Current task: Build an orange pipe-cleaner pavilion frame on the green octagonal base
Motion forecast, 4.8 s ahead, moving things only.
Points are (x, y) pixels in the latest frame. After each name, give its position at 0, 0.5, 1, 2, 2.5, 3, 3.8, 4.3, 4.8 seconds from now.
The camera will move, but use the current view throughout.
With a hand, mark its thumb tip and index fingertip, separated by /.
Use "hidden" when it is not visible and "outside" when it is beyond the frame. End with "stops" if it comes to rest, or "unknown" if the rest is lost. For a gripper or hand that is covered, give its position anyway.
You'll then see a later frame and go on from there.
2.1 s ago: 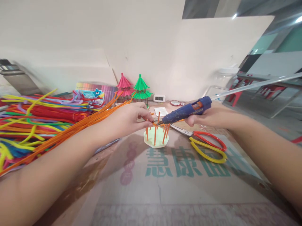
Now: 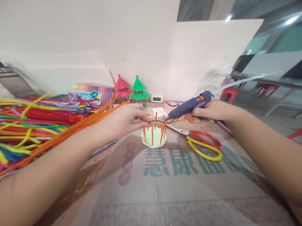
blue hot glue gun: (190, 105) (190, 107) (190, 106) (167, 101) (163, 106) stops
short orange pipe-cleaner piece: hidden hidden hidden hidden hidden (160, 117) (154, 124) stops
left hand: (148, 123)/(149, 125) (149, 122)/(149, 124) (148, 122)/(149, 124) (142, 107)/(145, 106) (149, 110)/(147, 113) (156, 120)/(159, 107) (155, 132)/(155, 126) stops
right hand: (188, 113)/(192, 120) (187, 114)/(195, 117) (187, 114)/(186, 117) (166, 107)/(168, 107) (169, 114)/(173, 113) (168, 111)/(165, 113) (160, 121)/(160, 126) stops

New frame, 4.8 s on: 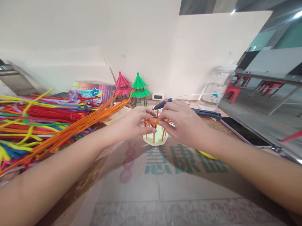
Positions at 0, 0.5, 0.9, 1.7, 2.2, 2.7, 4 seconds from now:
left hand: (155, 130)/(156, 126) (153, 130)/(155, 128) (153, 130)/(153, 128) (157, 121)/(155, 122) (157, 121)/(155, 122) (158, 121)/(155, 123) (156, 120)/(160, 119)
right hand: (161, 120)/(162, 125) (173, 122)/(170, 126) (162, 132)/(159, 136) (159, 133)/(157, 137) (159, 133)/(158, 137) (159, 133)/(158, 138) (161, 132)/(157, 133)

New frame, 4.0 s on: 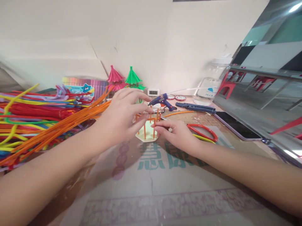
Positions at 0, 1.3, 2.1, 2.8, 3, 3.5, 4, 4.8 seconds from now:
left hand: (148, 115)/(152, 115) (140, 118)/(146, 114) (151, 120)/(150, 119) (151, 119)/(150, 120) (151, 119)/(152, 118) (150, 122)/(155, 116) (143, 118)/(144, 119) (144, 116)/(146, 117)

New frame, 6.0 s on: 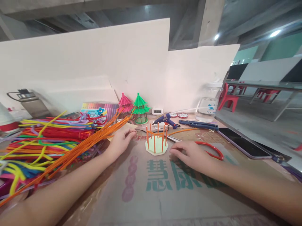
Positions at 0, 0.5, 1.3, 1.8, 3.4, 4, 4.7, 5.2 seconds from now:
bunch of long orange pipe cleaners: (83, 146) (83, 146) (83, 146) (83, 146) (94, 146) (85, 145) stops
left hand: (136, 132)/(135, 137) (141, 140)/(135, 146) (144, 143)/(141, 149) (141, 139)/(138, 141) (83, 145)/(101, 133) (146, 112)/(137, 115) (151, 127)/(147, 125) (152, 143)/(154, 121)
right hand: (171, 150)/(171, 157) (171, 154)/(169, 158) (171, 155)/(170, 159) (171, 155)/(170, 159) (171, 160)/(170, 164) (172, 135)/(175, 139) (167, 149)/(162, 147) (167, 149)/(164, 152)

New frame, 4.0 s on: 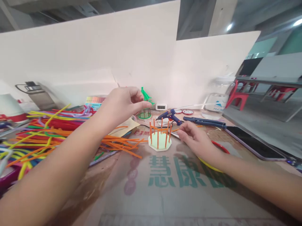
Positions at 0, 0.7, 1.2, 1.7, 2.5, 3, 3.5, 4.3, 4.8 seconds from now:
single orange pipe cleaner: (199, 126) (199, 126) (199, 126) (199, 126) (199, 126) (199, 126) (199, 126) (186, 129) (191, 115)
left hand: (149, 105)/(140, 109) (154, 122)/(150, 119) (154, 138)/(157, 116) (157, 137)/(160, 117) (150, 131)/(151, 118) (157, 140)/(159, 129) (153, 139)/(156, 127) (152, 120)/(147, 124) (154, 120)/(145, 127)
right hand: (176, 131)/(179, 135) (169, 145)/(165, 143) (170, 146)/(166, 148) (174, 141)/(170, 144) (174, 138)/(173, 139) (172, 143)/(167, 145) (173, 143)/(172, 146) (188, 130)/(183, 128) (200, 117)/(199, 117)

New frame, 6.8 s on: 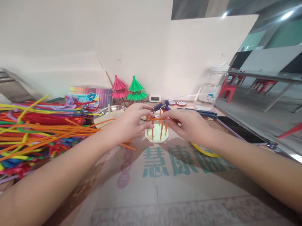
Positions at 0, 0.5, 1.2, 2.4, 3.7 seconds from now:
left hand: (154, 125)/(155, 119) (155, 124)/(154, 122) (154, 119)/(155, 119) stops

